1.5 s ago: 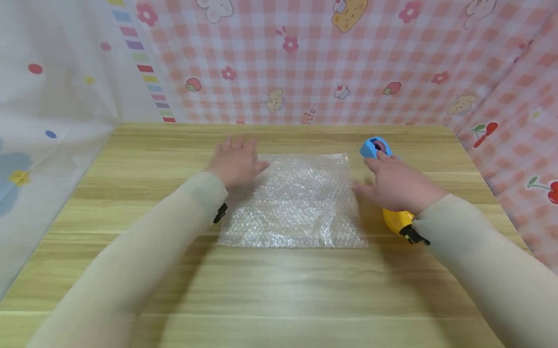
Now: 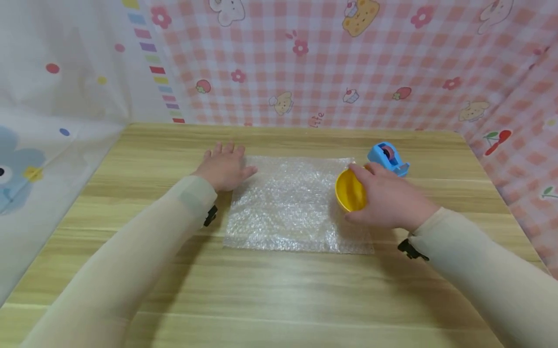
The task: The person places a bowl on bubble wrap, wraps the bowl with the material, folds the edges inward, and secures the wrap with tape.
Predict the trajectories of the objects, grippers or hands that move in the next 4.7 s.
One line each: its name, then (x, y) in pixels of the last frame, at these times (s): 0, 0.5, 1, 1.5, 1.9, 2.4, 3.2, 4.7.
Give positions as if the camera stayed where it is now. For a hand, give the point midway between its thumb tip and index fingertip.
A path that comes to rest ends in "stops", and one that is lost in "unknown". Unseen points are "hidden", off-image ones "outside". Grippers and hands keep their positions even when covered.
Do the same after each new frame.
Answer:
yellow bowl: (357, 191) (309, 184) (296, 184) (296, 185) (296, 185) (296, 187) (299, 188) (303, 191)
clear bubble wrap sheet: (298, 204) (298, 204) (298, 204) (298, 204) (298, 204) (289, 208) (291, 212) (298, 220)
right hand: (343, 190) (300, 184) (287, 187) (285, 188) (284, 188) (284, 189) (284, 189) (299, 184)

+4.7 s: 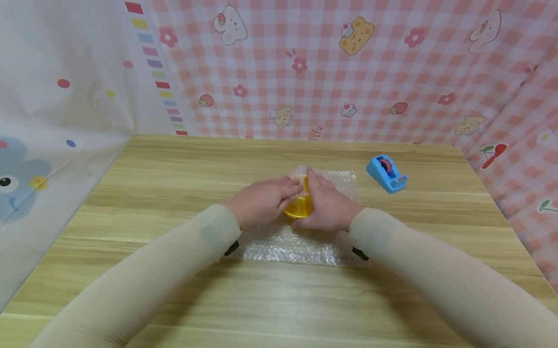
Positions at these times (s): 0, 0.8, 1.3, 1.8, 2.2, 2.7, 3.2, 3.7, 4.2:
clear bubble wrap sheet: (294, 228) (294, 230) (297, 230) (301, 231) (303, 230) (306, 228) stops
right hand: (298, 194) (299, 194) (299, 194) (307, 191) (334, 181) (338, 187) (338, 192) (337, 192) (334, 178)

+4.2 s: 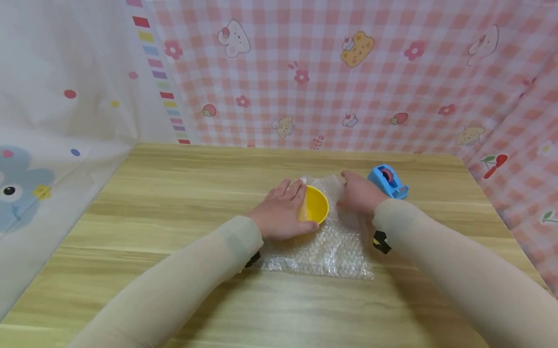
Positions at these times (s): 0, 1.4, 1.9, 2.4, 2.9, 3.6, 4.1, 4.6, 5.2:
right hand: (336, 186) (310, 196) (316, 184) (301, 198) (300, 205) (304, 211) (309, 215) (310, 215) (316, 216)

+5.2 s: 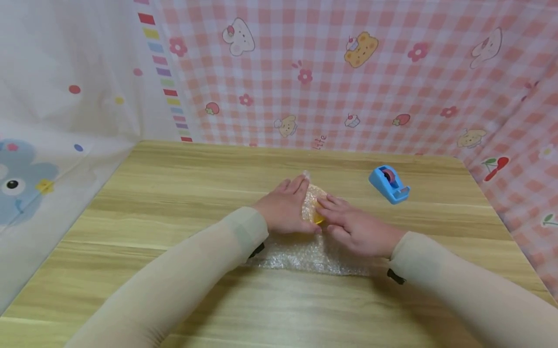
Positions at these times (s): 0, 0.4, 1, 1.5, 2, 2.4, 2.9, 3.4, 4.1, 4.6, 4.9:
clear bubble wrap sheet: (310, 237) (312, 237) (312, 238) (312, 238) (312, 237) (308, 236) (301, 237) (302, 234) (299, 232) (296, 233) (295, 234)
right hand: (318, 215) (337, 203) (350, 233) (357, 250) (356, 233) (343, 225) (336, 210) (322, 205) (307, 196) (303, 194) (297, 185)

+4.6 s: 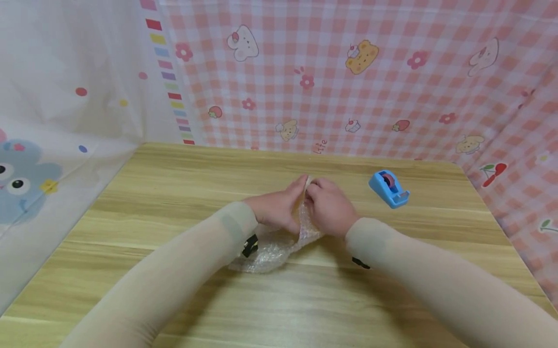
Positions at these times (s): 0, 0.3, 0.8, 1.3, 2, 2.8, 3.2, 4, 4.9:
clear bubble wrap sheet: (297, 236) (296, 236) (290, 234) (286, 229) (282, 224) (281, 219) (281, 218) (283, 218) (285, 216)
left hand: (300, 202) (300, 201) (293, 202) (278, 209) (268, 213) (239, 227) (238, 226) (246, 218) (259, 208)
right hand: (304, 197) (298, 188) (294, 188) (294, 187) (291, 186) (295, 183) unknown

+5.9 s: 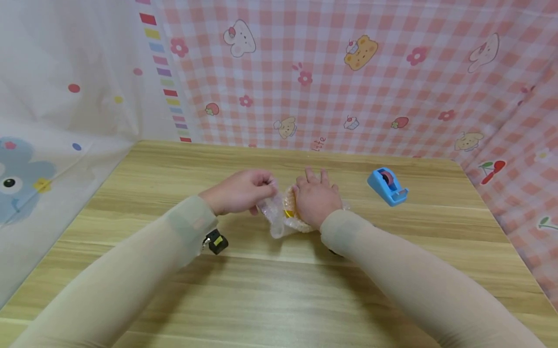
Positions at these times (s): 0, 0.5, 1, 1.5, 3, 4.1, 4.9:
clear bubble wrap sheet: (289, 211) (293, 209) (295, 209) (300, 210) (307, 210) (309, 208) hidden
left hand: (275, 193) (282, 193) (286, 190) (292, 201) (303, 193) (312, 203) unknown
right hand: (294, 182) (294, 183) (297, 193) (304, 184) (304, 181) (306, 179) (346, 172)

